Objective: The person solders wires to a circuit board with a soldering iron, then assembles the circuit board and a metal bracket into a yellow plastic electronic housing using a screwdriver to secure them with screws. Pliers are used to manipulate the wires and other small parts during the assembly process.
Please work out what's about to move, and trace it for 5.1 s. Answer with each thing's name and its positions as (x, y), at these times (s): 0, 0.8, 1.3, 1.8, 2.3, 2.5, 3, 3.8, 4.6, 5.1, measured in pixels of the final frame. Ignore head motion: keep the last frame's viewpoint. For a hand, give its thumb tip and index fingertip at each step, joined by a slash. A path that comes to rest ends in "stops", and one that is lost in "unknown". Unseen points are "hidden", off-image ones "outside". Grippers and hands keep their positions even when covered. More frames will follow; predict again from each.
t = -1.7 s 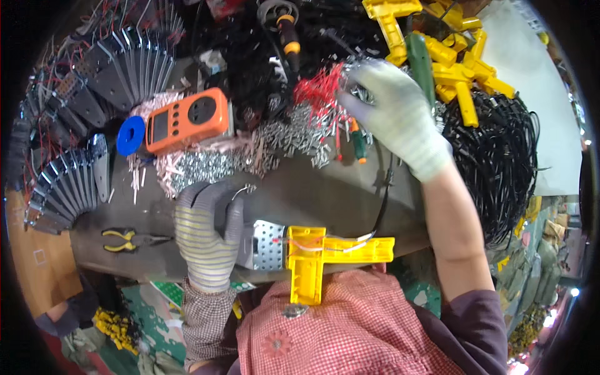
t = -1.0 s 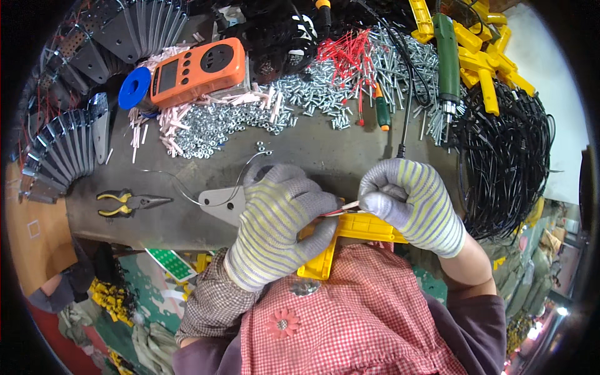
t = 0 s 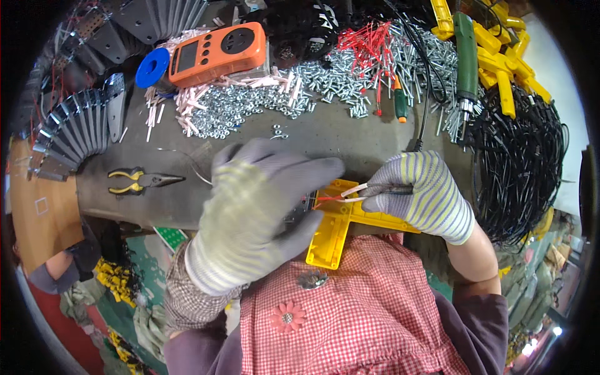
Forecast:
yellow housing with metal heating plate: (330, 208) (335, 208) (329, 213) (325, 216) (335, 225) (335, 225) (335, 225) (335, 225) (312, 187) (295, 188)
black power cord: (419, 142) (414, 151) (414, 151) (414, 151) (414, 151) (414, 151) (414, 151) (414, 151) (405, 169) (416, 165)
small green and orange screwdriver: (399, 99) (399, 99) (493, 189) (425, 233) (410, 227) (408, 201) (401, 150) (389, 100) stops
left hand: (309, 213)/(327, 168) (322, 202)/(351, 168) (324, 209)/(360, 168) (326, 206)/(360, 170) (331, 203)/(365, 168) (382, 155)/(437, 104) (473, 205)/(503, 168) (315, 224)/(312, 151) (315, 204)/(317, 195) (310, 248)/(311, 230)
right hand: (371, 202)/(373, 192) (397, 126)/(401, 106) (491, 200)/(507, 174) (405, 256)/(426, 233) (384, 252)/(385, 208) (393, 225)/(390, 212) (429, 216)/(431, 204) (426, 153)/(415, 137) (406, 182)/(409, 173) (347, 204)/(340, 187)

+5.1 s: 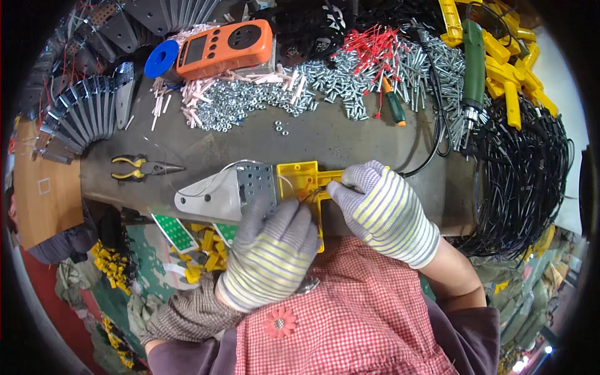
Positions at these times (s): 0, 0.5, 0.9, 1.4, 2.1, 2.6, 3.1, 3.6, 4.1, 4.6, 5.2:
yellow housing with metal heating plate: (296, 186) (299, 182) (280, 179) (301, 186) (308, 180) (294, 187) (291, 191) (280, 182) (297, 190) (288, 195) (287, 198)
yellow housing cover: (507, 82) (507, 82) (507, 82) (512, 79) (449, 197) (307, 205) (326, 190) (326, 186) (319, 201) (307, 197) (303, 204)
black power cord: (417, 169) (419, 165) (439, 165) (425, 170) stops
few long silver screws: hidden hidden hidden hidden hidden hidden hidden hidden (416, 110) (361, 204) (323, 203)
left hand: (305, 245)/(307, 227) (314, 251)/(308, 232) (317, 246)/(314, 226) (306, 235)/(305, 226) (308, 233)/(308, 222) (316, 258)/(327, 170) (352, 284)/(381, 194) (360, 247)/(405, 175) (359, 174)/(373, 111) (320, 159)/(327, 143) (335, 176)/(357, 161)
right hand: (345, 204)/(339, 186) (330, 196)/(322, 181) (319, 195)/(314, 180) (531, 92)/(532, 80) (399, 203)/(399, 147) (337, 191)/(342, 157) (345, 160)/(360, 158) (424, 75)/(423, 76) (410, 127)/(412, 108) (360, 215)/(357, 160) (343, 218)/(340, 202)

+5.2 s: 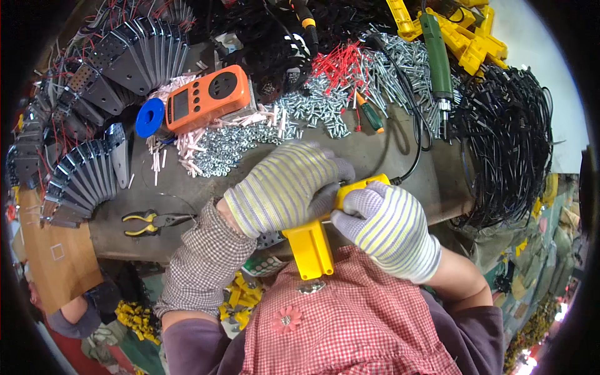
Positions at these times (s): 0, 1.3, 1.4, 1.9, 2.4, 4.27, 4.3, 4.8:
yellow housing with metal heating plate: (295, 223) (294, 212) (294, 212) (294, 212) (295, 215) (298, 217) (300, 219) (303, 209)
yellow housing cover: (311, 225) (312, 214) (312, 214) (312, 214) (313, 216) (313, 217) (315, 219) (324, 219)
few short silver screws: hidden hidden (355, 138) (329, 269) (326, 273) (302, 272) (302, 272) hidden
left hand: (333, 194)/(349, 176) (301, 122)/(298, 119) (302, 120)/(298, 118) (302, 136)/(301, 120) (287, 198)/(292, 176) (356, 166)/(362, 150) (362, 175)/(368, 159) (354, 216)/(367, 175)
right hand: (348, 229)/(342, 216) (359, 138)/(356, 127) (363, 146)/(360, 136) (344, 275)/(330, 268) (349, 281)/(328, 277) (331, 288)/(325, 272) (340, 283)/(331, 269) (380, 207)/(381, 199)

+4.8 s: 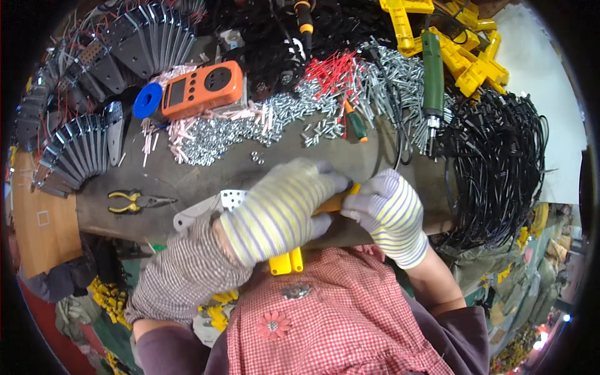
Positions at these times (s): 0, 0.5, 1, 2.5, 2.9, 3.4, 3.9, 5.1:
yellow housing with metal heating plate: (277, 208) (271, 207) (270, 206) (274, 202) (287, 169) (293, 168) (298, 165) (294, 202)
yellow housing cover: (295, 220) (306, 210) (303, 210) (303, 208) (318, 179) (322, 178) (329, 178) (306, 205)
green electric screwdriver: (432, 75) (432, 75) (481, 111) (458, 210) (415, 337) (352, 295) (340, 357) (255, 155)
left hand: (323, 220)/(341, 182) (334, 218)/(343, 184) (345, 215)/(336, 183) (337, 205)/(335, 178) (341, 158)/(336, 140) (344, 154)/(337, 141) (342, 145)/(335, 132) (282, 234)/(267, 181)
right hand: (351, 214)/(352, 207) (416, 122)/(426, 95) (496, 134)/(467, 79) (391, 255)/(375, 174) (418, 367)/(391, 269) (336, 332)/(327, 219) (355, 370)/(300, 289) (225, 233)/(246, 87)

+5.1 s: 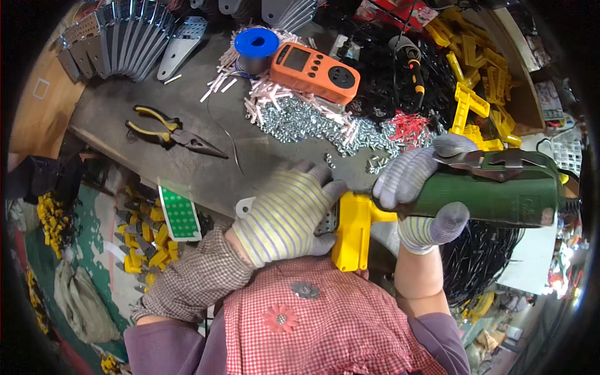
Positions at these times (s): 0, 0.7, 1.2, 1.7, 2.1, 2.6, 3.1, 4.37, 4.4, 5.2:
yellow housing cover: (358, 220) (354, 225) (356, 226) (374, 224) (374, 224) (368, 223) (366, 223) stops
green electric screwdriver: (478, 192) (470, 195) (470, 189) (491, 185) (457, 219) (446, 218) (447, 219) (456, 241) (453, 243) (441, 241)
left hand: (332, 238)/(340, 187) (330, 236)/(340, 189) (329, 235)/(341, 189) (323, 156)/(320, 154) (330, 156)/(332, 152) (325, 207)/(327, 200) (331, 210)/(336, 196) (329, 176)/(330, 162) (329, 174)/(327, 161) (319, 226)/(321, 221)
right hand: (474, 222)/(437, 132) (442, 220)/(411, 153) (416, 231)/(409, 160) (537, 220)/(498, 141) (496, 222)/(483, 200) (489, 219)/(475, 200) (490, 221)/(475, 203) (490, 243)/(488, 225) (488, 244)/(486, 227) (478, 239)/(473, 226)

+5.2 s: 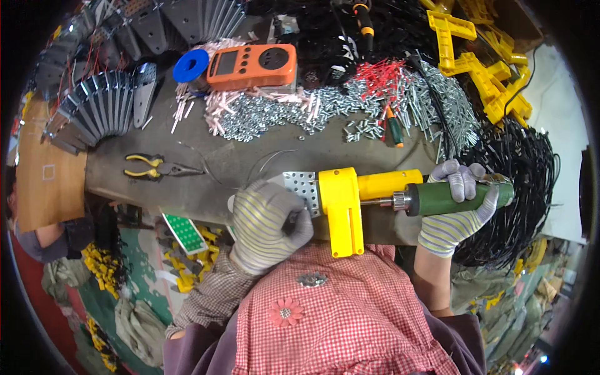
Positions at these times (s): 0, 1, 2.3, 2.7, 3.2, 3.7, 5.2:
yellow housing with metal heating plate: (331, 192) (329, 191) (323, 193) (255, 154) stops
yellow housing cover: (348, 197) (346, 197) (343, 196) (269, 135) (265, 126) (265, 126) (265, 131)
black power cord: (448, 145) (448, 145) (436, 155) (359, 88) (347, 80) (274, 111) (255, 66)
green electric screwdriver: (454, 198) (455, 194) (453, 92) (457, 99) (461, 108) (465, 117) (465, 117)
left hand: (300, 213)/(296, 208) (307, 218)/(310, 206) (288, 227)/(275, 172) (224, 168)/(207, 145) (214, 242)/(202, 236) (243, 246)/(241, 236) (258, 181)/(214, 126)
right hand: (498, 187)/(485, 173) (495, 183)/(480, 172) (432, 68)/(441, 65) (304, 27)/(281, 18) (285, 36)/(263, 38) (240, 227)/(231, 216) (259, 51)/(250, 20)

